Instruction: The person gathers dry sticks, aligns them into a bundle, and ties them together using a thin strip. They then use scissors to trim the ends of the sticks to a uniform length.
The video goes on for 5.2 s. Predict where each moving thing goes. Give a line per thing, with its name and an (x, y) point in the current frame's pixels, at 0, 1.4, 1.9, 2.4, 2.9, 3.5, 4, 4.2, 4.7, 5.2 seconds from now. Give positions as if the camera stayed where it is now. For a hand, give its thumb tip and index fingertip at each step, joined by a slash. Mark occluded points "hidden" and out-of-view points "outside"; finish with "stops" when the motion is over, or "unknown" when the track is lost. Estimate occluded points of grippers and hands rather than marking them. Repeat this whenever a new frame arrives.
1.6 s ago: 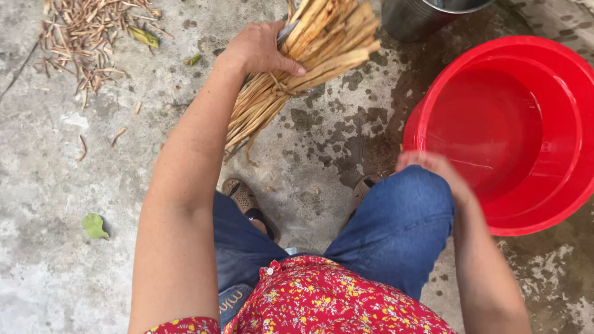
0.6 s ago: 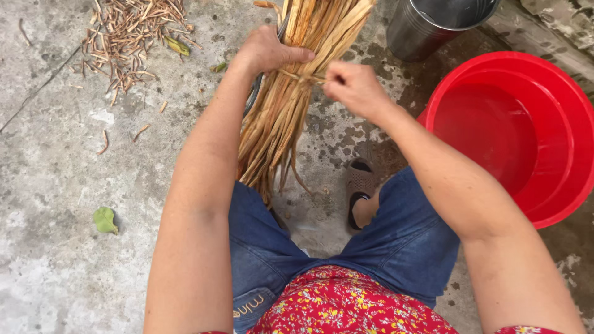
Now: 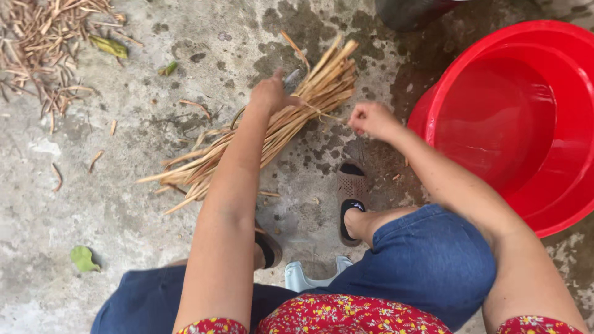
bundle of dry stalks: (265, 132) (271, 109) (271, 109) (271, 109) (271, 109) (263, 107) (264, 113) (260, 106) (239, 12) (258, 22)
thin tying strip: (320, 112) (290, 93) (267, 27) (379, 72) (392, 110) (393, 97) stops
metal scissors: (288, 85) (362, 129) stops
left hand: (301, 105)/(279, 75) (285, 81)/(293, 84) (266, 17)/(276, 21) (365, 134)/(357, 121) (297, 131)/(306, 138) (282, 126)/(297, 126) (278, 131)/(297, 129) (277, 130)/(288, 126) (275, 105)/(265, 84) (291, 103)/(280, 86)
right hand: (349, 125)/(352, 125) (367, 144)/(379, 131) (352, 110)/(356, 95) (392, 87)/(392, 76) (392, 132)/(409, 120) (281, 116)/(282, 86) (304, 138)/(308, 117) (301, 140)/(302, 121) (296, 112)/(291, 44) (294, 100)/(293, 53)

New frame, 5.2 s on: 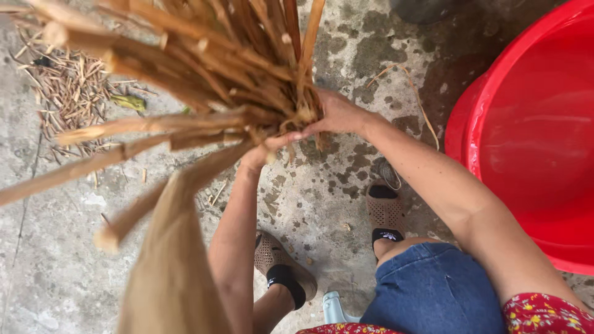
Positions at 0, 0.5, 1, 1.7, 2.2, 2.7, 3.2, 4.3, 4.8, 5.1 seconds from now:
bundle of dry stalks: (237, 83) (231, 69) (227, 139) (271, 140) (275, 138) (268, 149) (263, 145) (265, 145) (268, 144) (270, 143)
single dry stalk: hidden hidden hidden (354, 100) (354, 100) (354, 100) (308, 78) hidden hidden hidden
left hand: (300, 137)/(288, 117) (298, 123)/(287, 103) (253, 154)/(269, 128) (294, 157)/(303, 170) (332, 172)/(333, 114) (328, 184)/(334, 134) (330, 177)/(336, 132) (329, 162)/(332, 124) (335, 187)/(340, 130) (335, 168)/(342, 129)
right hand: (301, 138)/(294, 86) (301, 137)/(296, 99) (291, 160)/(280, 122) (391, 96)/(393, 83) (374, 110)/(375, 98) (374, 123)/(371, 111) (361, 94)/(361, 92) (345, 181)/(351, 166) (374, 149)/(376, 144) (362, 128)/(367, 113)

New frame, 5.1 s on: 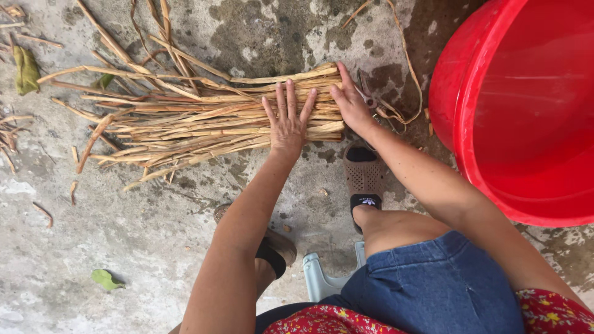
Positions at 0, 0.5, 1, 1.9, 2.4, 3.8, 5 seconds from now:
bundle of dry stalks: (223, 116) (222, 112) (219, 108) (229, 94) (249, 119) (248, 127) (246, 136)
thin tying strip: (409, 63) (409, 63) (412, 55) (337, 71) (323, 104) (298, 65) (304, 106)
left hand: (307, 130)/(313, 85) (302, 126)/(305, 57) (300, 121)/(308, 62) (284, 83)/(272, 24) (323, 105)/(308, 46) (302, 71)/(294, 69) (314, 100)/(310, 95)
right hand: (337, 82)/(342, 62) (344, 131)/(339, 133) (401, 72)/(419, 57) (345, 82)/(341, 78) (330, 120)/(330, 113) (304, 79)/(305, 79) (321, 87)/(309, 90)

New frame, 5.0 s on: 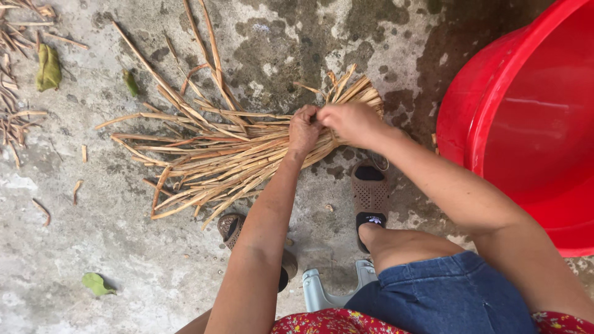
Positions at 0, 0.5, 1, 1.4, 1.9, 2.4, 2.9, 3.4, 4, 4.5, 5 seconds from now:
left hand: (327, 119)/(324, 114) (331, 120)/(326, 117) (331, 121)/(327, 115) (330, 121)/(330, 116) (333, 123)/(333, 116) (336, 128)/(329, 119) (324, 121)/(322, 118) (320, 126)/(323, 123) (330, 128)/(323, 123) (327, 126)/(317, 102) (328, 152)/(309, 86)
right hand: (337, 108)/(325, 110) (333, 102)/(328, 99) (328, 102)/(336, 102) (327, 122)/(334, 129) (343, 118)/(350, 119) (326, 115)/(337, 115) (342, 125)/(346, 125) (334, 126)/(342, 121) (339, 126)/(339, 121) (346, 117)/(345, 113) (426, 95)/(423, 89)

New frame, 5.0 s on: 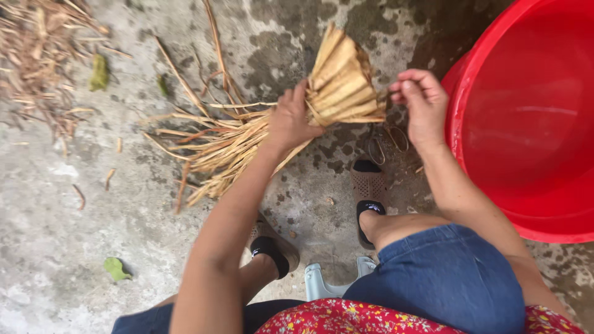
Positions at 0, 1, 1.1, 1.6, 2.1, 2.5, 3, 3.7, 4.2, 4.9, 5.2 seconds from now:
bundle of dry stalks: (269, 125) (282, 286) (277, 282) (275, 258) (284, 249) (280, 248) (271, 251) (274, 265) (277, 292) (289, 291) (283, 289)
thin tying strip: (313, 111) (286, 296) (281, 291) (280, 265) (287, 259) (281, 256) (273, 260) (279, 274) (287, 283) (299, 297) (294, 296)
single dry stalk: hidden hidden hidden (302, 302) (431, 239) (438, 128) (476, 259) (419, 279) (307, 287) (312, 255) (316, 270)
left hand: (323, 137)/(307, 80) (256, 321)/(249, 209) (236, 308)/(239, 198) (245, 276)/(261, 181) (263, 264)/(280, 182) (257, 260)/(272, 183) (245, 267)/(254, 182) (254, 288)/(253, 184) (298, 297)/(269, 190) (312, 259)/(289, 222) (320, 268)/(284, 189)
right hand: (403, 84)/(400, 79) (281, 297)/(266, 190) (280, 280)/(268, 188) (308, 301)/(308, 286) unknown

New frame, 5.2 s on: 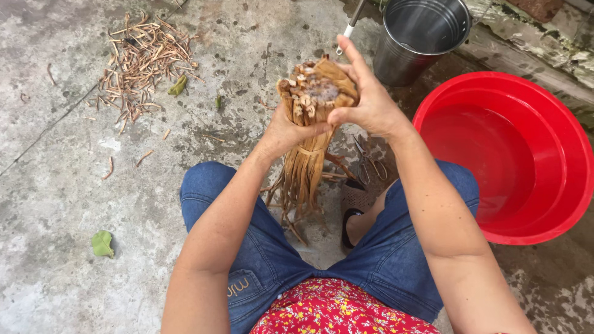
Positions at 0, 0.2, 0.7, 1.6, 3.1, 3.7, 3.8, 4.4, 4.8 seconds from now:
bundle of dry stalks: (306, 144) (309, 148) (306, 152) (303, 162) (307, 154) (301, 150) (303, 154) (304, 147) (301, 143)
thin tying strip: (311, 152) (312, 159) (313, 158) (308, 164) (310, 163) (302, 157) (304, 162) (306, 154) (304, 150)
single dry stalk: (339, 82) (333, 92) (312, 97) (306, 109) (320, 80) (341, 85) (340, 79) (342, 93) (341, 111)
left hand: (331, 132)/(317, 94) (324, 153)/(323, 101) (328, 131)/(319, 107) (329, 137)/(326, 119) (327, 145)/(320, 95) (318, 136)/(314, 99) (320, 141)/(316, 100) (323, 129)/(313, 80) (322, 124)/(310, 93)
right hand: (320, 128)/(337, 44) (314, 143)/(329, 47) (299, 121)/(310, 82) (298, 122)/(304, 103) (331, 87)/(324, 82) (357, 94)/(351, 89) (356, 88)/(350, 84) (361, 97)/(358, 88) (353, 126)/(337, 117)

